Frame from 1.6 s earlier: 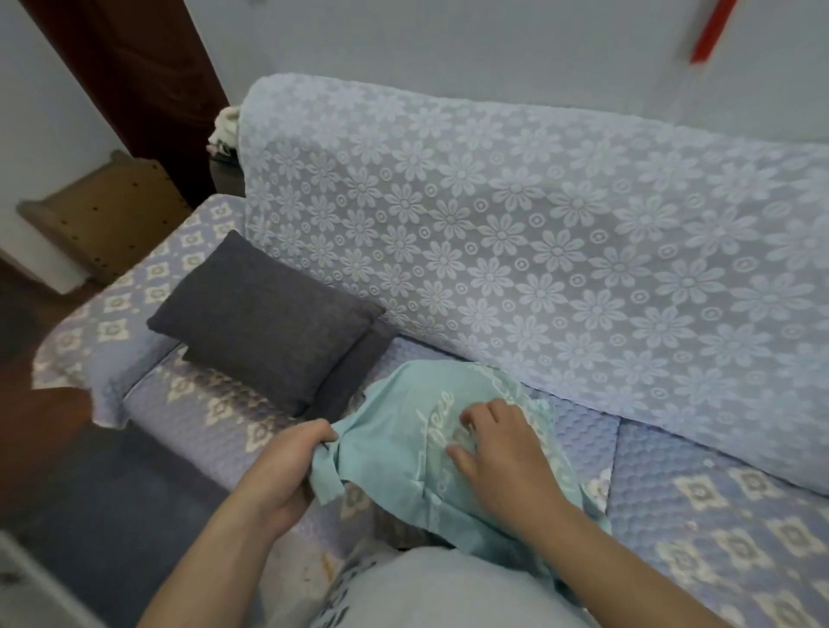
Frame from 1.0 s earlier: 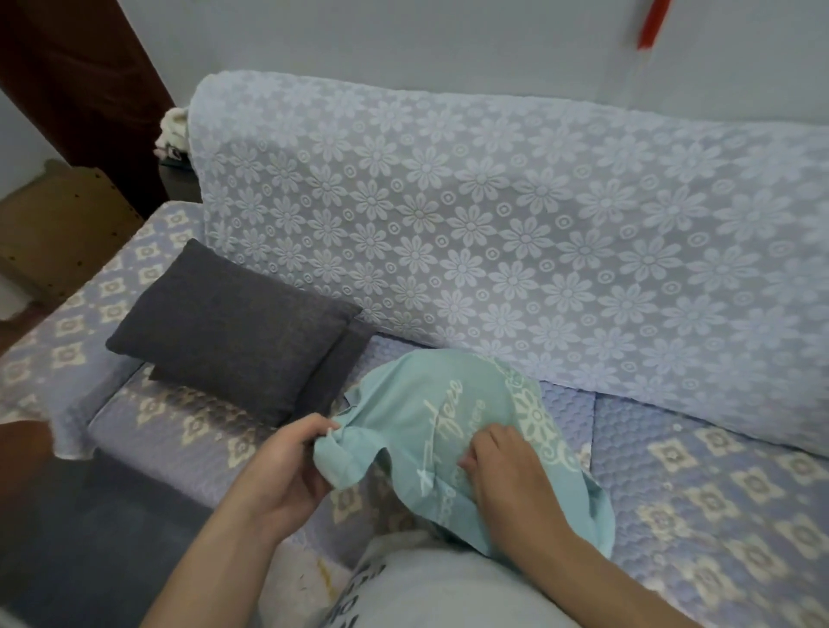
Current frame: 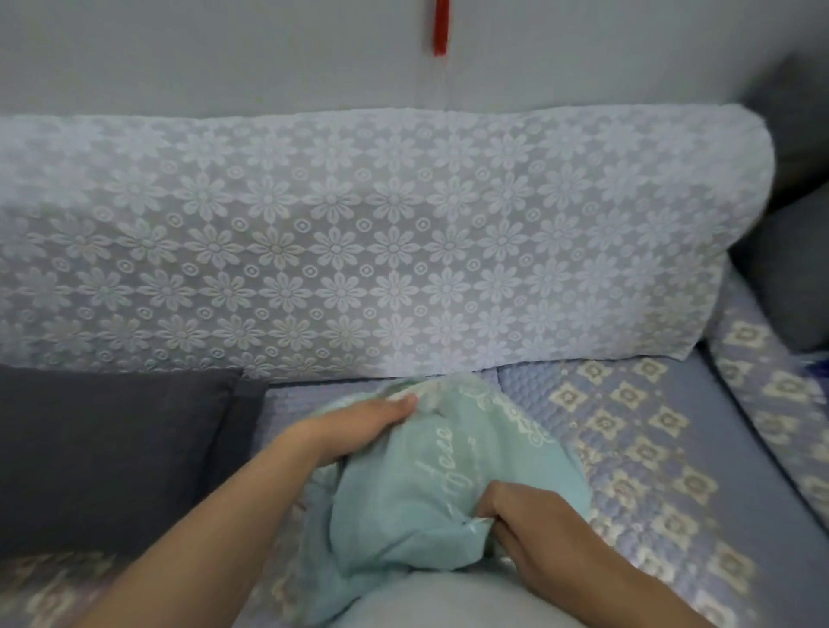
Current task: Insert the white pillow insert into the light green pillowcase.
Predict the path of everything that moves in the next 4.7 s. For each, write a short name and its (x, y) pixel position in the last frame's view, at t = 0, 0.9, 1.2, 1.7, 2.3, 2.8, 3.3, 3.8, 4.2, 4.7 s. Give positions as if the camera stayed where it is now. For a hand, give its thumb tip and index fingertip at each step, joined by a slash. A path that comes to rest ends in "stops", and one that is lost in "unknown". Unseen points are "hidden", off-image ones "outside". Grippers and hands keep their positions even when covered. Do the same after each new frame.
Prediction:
light green pillowcase with white insert: (434, 479) (433, 521) (421, 528) (432, 544) (416, 525) (425, 530) (418, 483) (428, 477) (443, 489) (451, 491)
left hand: (423, 406)/(427, 431) (395, 502)/(389, 470) (357, 481)/(346, 502) (370, 564)/(375, 570) (400, 467)/(411, 493) (406, 516)/(419, 544) (360, 451)/(368, 466) (436, 517)/(436, 580) (419, 485)/(407, 515) (393, 455)/(388, 455)
right hand: (493, 514)/(483, 521) (386, 478)/(408, 470) (371, 474)/(374, 497) (403, 563)/(373, 537) (397, 449)/(390, 466) (388, 461)/(404, 472) (403, 577)/(383, 533) (391, 540)/(401, 563) (578, 425)/(593, 428) (575, 448)/(564, 449)

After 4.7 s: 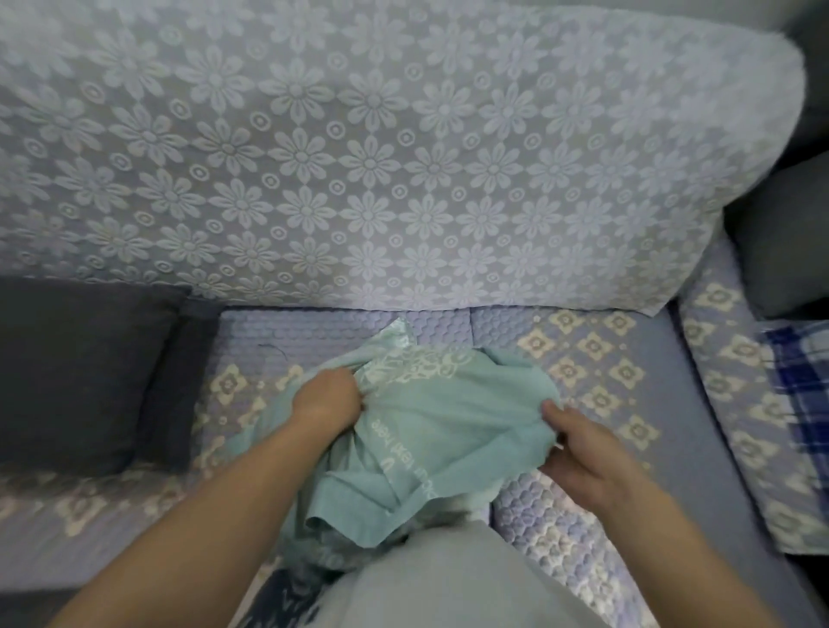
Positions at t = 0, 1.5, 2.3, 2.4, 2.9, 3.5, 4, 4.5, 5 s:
light green pillowcase with white insert: (408, 434) (532, 415) (570, 418) (563, 419) (557, 419) (557, 428) (527, 426) (532, 416) (512, 414)
left hand: (350, 393)/(346, 392) (591, 444)/(585, 453) (599, 405)/(594, 399) (599, 400)/(591, 396) (584, 377)/(590, 387) (561, 387)/(554, 388) (504, 374)/(495, 376) (585, 396)/(574, 398) (561, 445)/(568, 417)
right hand: (540, 401)/(528, 401) (626, 442)/(619, 431) (599, 471)/(590, 464) (592, 494)/(589, 489) (590, 474)/(595, 466) (578, 484)/(573, 482) (534, 464)/(532, 484) (565, 485)/(562, 498) (590, 493)/(577, 500)

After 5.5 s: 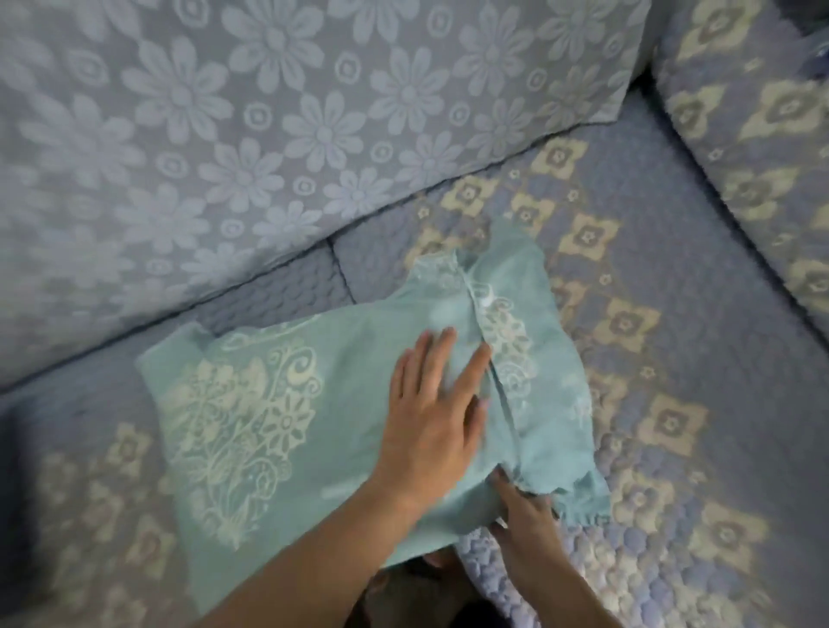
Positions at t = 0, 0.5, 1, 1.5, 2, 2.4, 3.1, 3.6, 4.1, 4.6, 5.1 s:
light green pillowcase with white insert: (369, 414) (331, 379) (315, 403) (394, 381) (393, 381) (366, 388) (386, 390) (375, 391) (506, 157) (514, 160) (514, 160)
left hand: (477, 395)/(477, 348) (204, 525)/(203, 503) (120, 287)/(135, 282) (343, 410)/(317, 378) (321, 388)/(289, 361) (328, 400)/(298, 373) (339, 440)/(320, 400) (228, 391)/(246, 402) (352, 197)/(310, 197) (275, 323)/(264, 298) outside
right hand: (488, 473)/(500, 459) (519, 378)/(523, 371) (434, 121)/(454, 90) (495, 302)/(515, 268) (464, 325)/(479, 282) (385, 320)/(390, 273) (480, 389)/(491, 343) (547, 234)/(566, 250) (690, 42)/(745, 26) (416, 201)/(430, 171) outside

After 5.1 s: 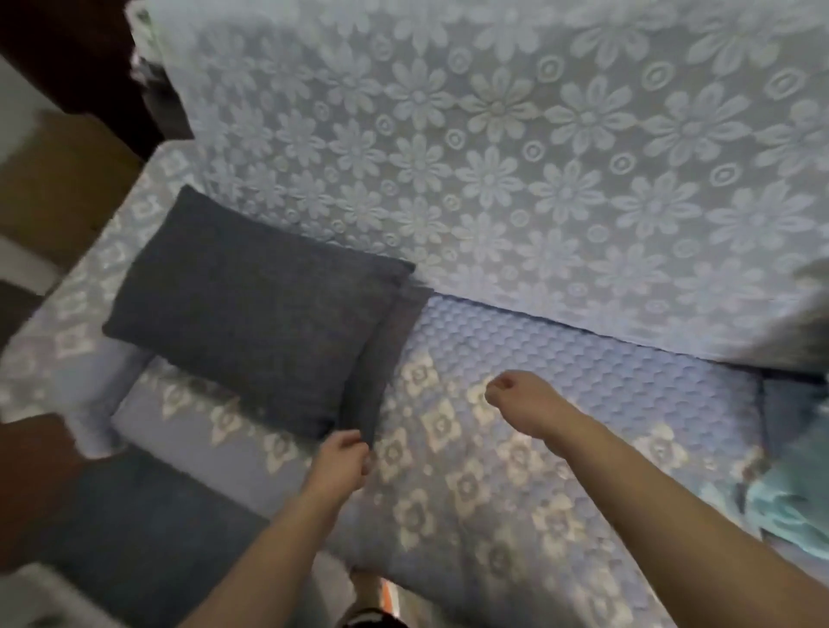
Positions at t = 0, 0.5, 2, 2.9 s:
dark gray cushion: (256, 311) (240, 296) (615, 340) (473, 303)
dark gray cushion: (386, 356) (386, 356) (386, 356) (320, 354)
left hand: (365, 450)/(367, 442) (174, 303)/(164, 311) (523, 339)/(498, 287) (223, 280)/(210, 277)
right hand: (494, 395)/(497, 413) (317, 310)/(352, 317) (743, 500)/(737, 479) (353, 295)/(403, 323)

